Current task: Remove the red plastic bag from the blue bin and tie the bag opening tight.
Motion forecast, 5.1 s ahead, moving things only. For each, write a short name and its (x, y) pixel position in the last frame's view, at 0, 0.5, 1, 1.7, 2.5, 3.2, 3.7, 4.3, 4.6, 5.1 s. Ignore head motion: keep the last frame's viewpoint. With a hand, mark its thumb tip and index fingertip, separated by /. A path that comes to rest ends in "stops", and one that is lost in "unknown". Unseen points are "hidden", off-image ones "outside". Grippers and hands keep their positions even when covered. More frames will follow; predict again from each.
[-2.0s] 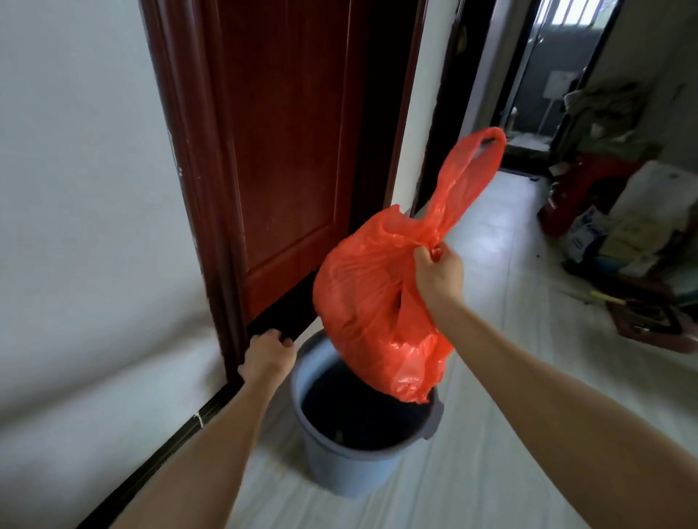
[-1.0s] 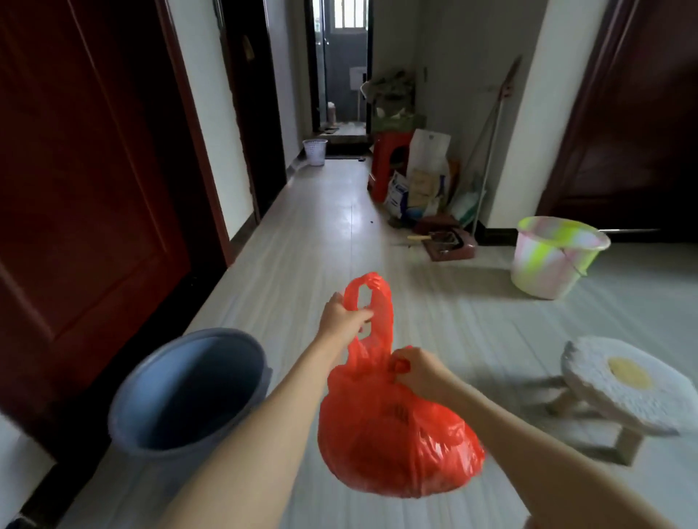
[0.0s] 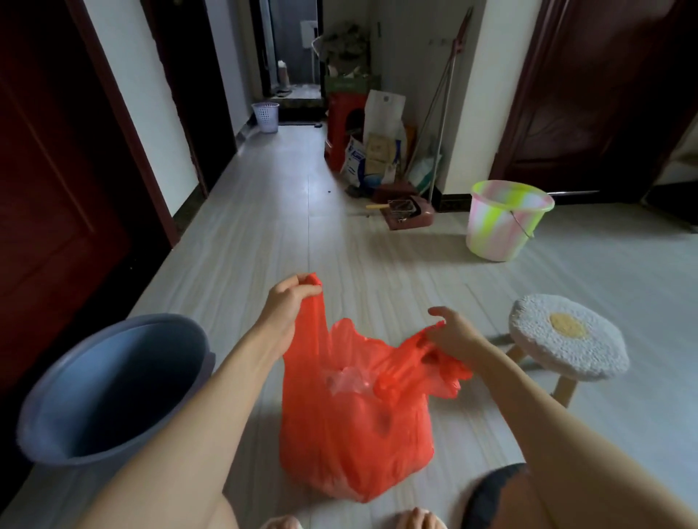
red plastic bag: (356, 420) (360, 396) (364, 414) (357, 409) (359, 387) (367, 388) (362, 370) (362, 373) (364, 374) (362, 368)
left hand: (325, 288)/(323, 281) (335, 305)/(325, 253) (344, 303)/(339, 262) (306, 315)/(291, 269) (291, 301)/(288, 309) (329, 360)/(332, 335) (335, 296)/(331, 305) (351, 326)/(353, 322) (343, 324)/(344, 317) (343, 319)/(344, 338)
right hand: (429, 334)/(427, 311) (410, 308)/(418, 266) (439, 283)/(425, 293) (390, 372)/(392, 355) (380, 323)/(384, 321) (395, 367)/(393, 361) (388, 337)/(388, 335) (383, 340)/(380, 340) (380, 342)/(374, 334) (386, 328)/(379, 320)

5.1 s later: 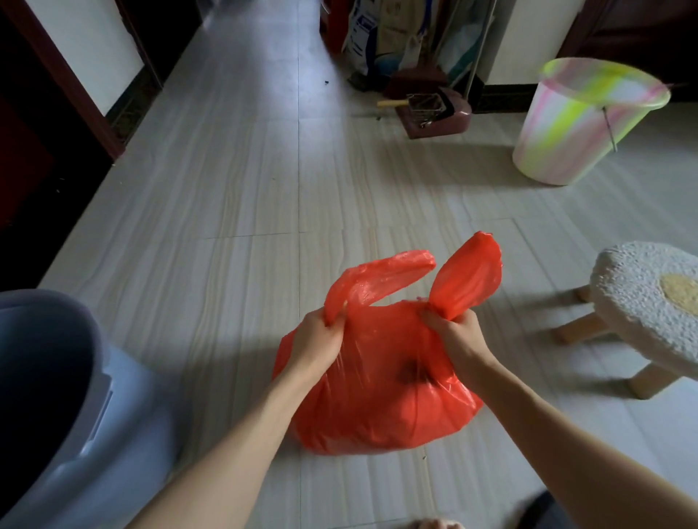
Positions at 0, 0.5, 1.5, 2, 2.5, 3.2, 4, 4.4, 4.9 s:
red plastic bag: (377, 382) (369, 375) (365, 380) (365, 384) (364, 384) (361, 388) (363, 382) stops
left hand: (347, 298)/(349, 325) (348, 298)/(357, 310) (337, 309)/(347, 314) (333, 305)/(350, 308) (329, 325)/(333, 317) (344, 303)/(340, 308) (346, 330)/(355, 333) (351, 325)/(357, 300) (363, 345)/(370, 318)
right hand: (419, 313)/(408, 303) (400, 304)/(395, 307) (387, 317)/(374, 301) (395, 305)/(398, 307) (392, 299)/(378, 300) (364, 308)/(364, 309) (378, 311)/(370, 293) (385, 323)/(375, 327) (375, 317)/(366, 317)

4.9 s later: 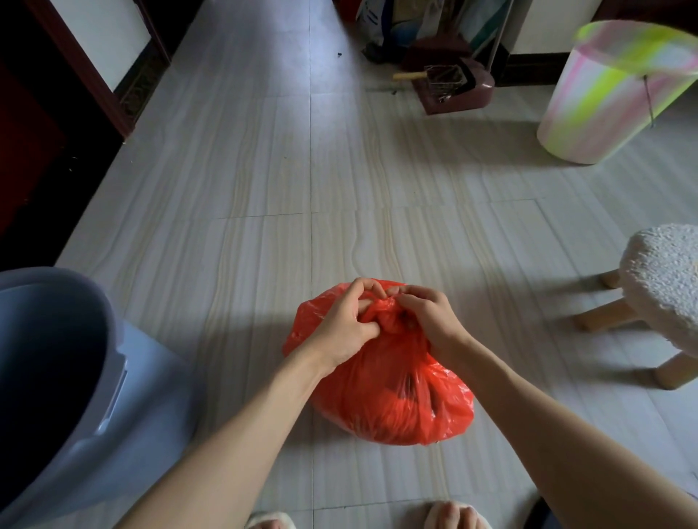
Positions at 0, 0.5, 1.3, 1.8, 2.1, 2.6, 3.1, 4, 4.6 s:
red plastic bag: (384, 369) (383, 372) (383, 369) (381, 364) (381, 365) (379, 363) (381, 361) (382, 357) (387, 354)
left hand: (379, 328)/(387, 302) (399, 304)/(396, 297) (362, 291)/(368, 287) (346, 273)/(355, 274) (344, 265)/(357, 264) (383, 300)/(363, 284) (345, 298)/(354, 277) (330, 303)/(327, 285) (318, 287)/(329, 273)
right hand: (392, 300)/(383, 300) (387, 303)/(379, 310) (393, 289)/(397, 305) (390, 285)/(378, 291) (388, 281)/(372, 285) (397, 279)/(380, 280) (405, 288)/(397, 277) (408, 287)/(403, 275) (422, 272)/(418, 267)

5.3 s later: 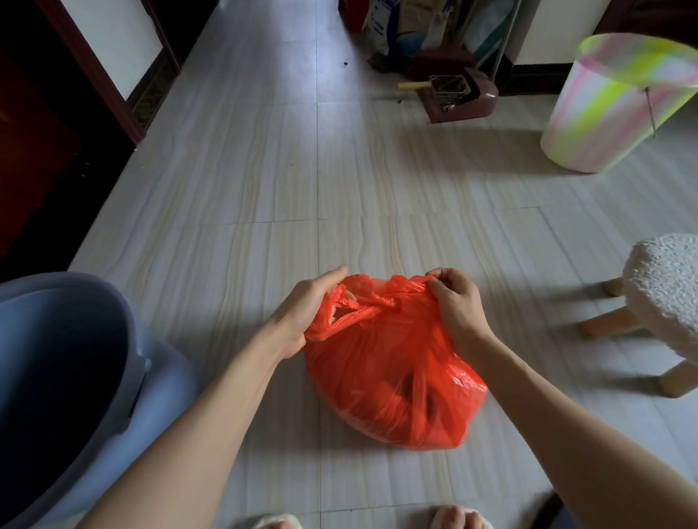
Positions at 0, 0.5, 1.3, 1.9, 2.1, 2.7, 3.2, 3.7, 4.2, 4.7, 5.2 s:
red plastic bag: (393, 363) (390, 367) (393, 356) (399, 359) (397, 370) (389, 367) (387, 355) (385, 352) (388, 408) (390, 382) (396, 357)
left hand: (353, 271)/(362, 305) (352, 292)/(356, 307) (304, 269)/(314, 281) (328, 263)/(324, 287) (323, 289)/(310, 316) (317, 314)/(306, 335) (306, 231)/(314, 247) (305, 248)/(321, 214) (365, 393)/(368, 348) (372, 338)/(372, 338) (292, 247)/(301, 268)
right hand: (430, 282)/(424, 280) (415, 291)/(403, 278) (472, 255)/(450, 272) (479, 261)/(491, 269) (485, 303)/(497, 298) (503, 272)/(483, 283) (496, 226)/(485, 233) (554, 245)/(543, 214) (419, 340)/(411, 330) (421, 375)/(394, 345) (501, 259)/(480, 253)

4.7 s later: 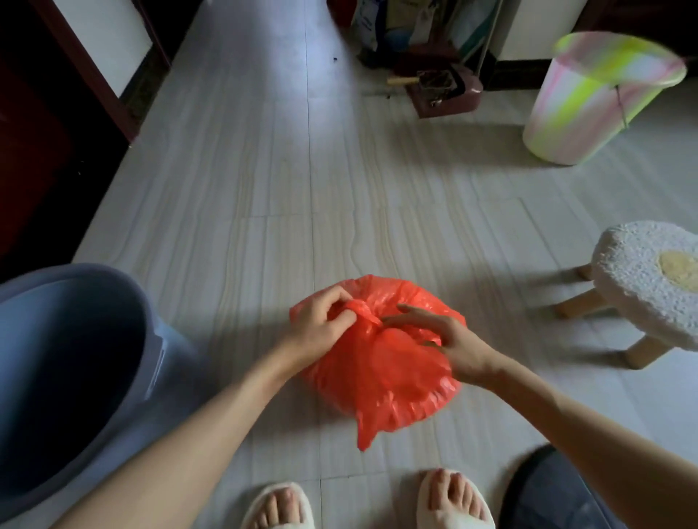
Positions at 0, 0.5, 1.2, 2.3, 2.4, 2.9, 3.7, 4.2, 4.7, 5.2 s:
red plastic bag: (380, 351) (385, 329) (380, 365) (388, 353) (388, 353) (380, 352) (374, 358) (374, 359) (375, 361) (377, 354)
left hand: (364, 313)/(363, 314) (290, 234)/(299, 253) (319, 353)/(347, 291) (365, 310)/(355, 297) (377, 313)/(368, 294) (369, 267)/(372, 272) (377, 287)/(383, 297) (384, 299)/(386, 305) (384, 308)/(371, 293) (364, 305)/(374, 280)
right hand: (407, 345)/(383, 321) (476, 242)/(457, 237) (395, 342)/(390, 315) (409, 320)/(403, 312) (414, 321)/(406, 310) (402, 314)/(395, 302) (406, 282)/(396, 283) (386, 290)/(374, 280) (397, 295)/(395, 278) (394, 305)/(371, 309)

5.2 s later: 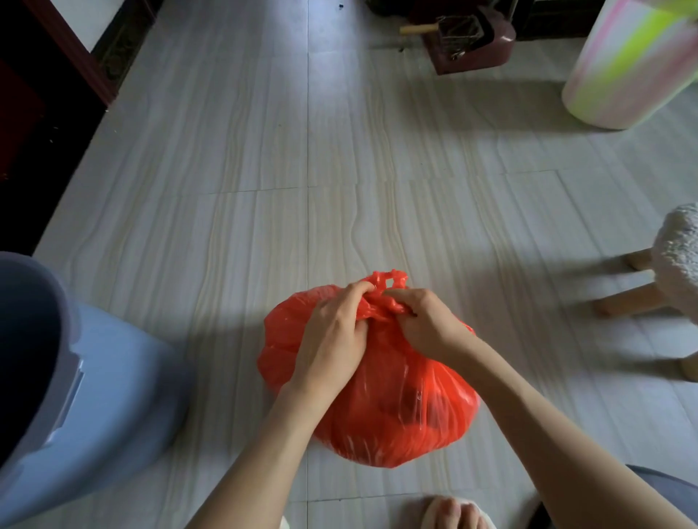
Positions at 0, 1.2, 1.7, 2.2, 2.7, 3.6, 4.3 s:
red plastic bag: (373, 375) (375, 378) (382, 372) (373, 372) (370, 376) (386, 378) (391, 373)
left hand: (358, 310)/(372, 277) (384, 317)/(387, 257) (310, 286)/(336, 296) (255, 382)/(247, 399) (245, 322)/(250, 297) (361, 363)/(329, 316) (417, 303)/(402, 284)
right hand: (397, 310)/(368, 313) (373, 291)/(365, 309) (402, 280)/(396, 283) (447, 295)/(442, 286) (445, 271)/(490, 244) (423, 321)/(423, 332) (452, 322)/(451, 321)

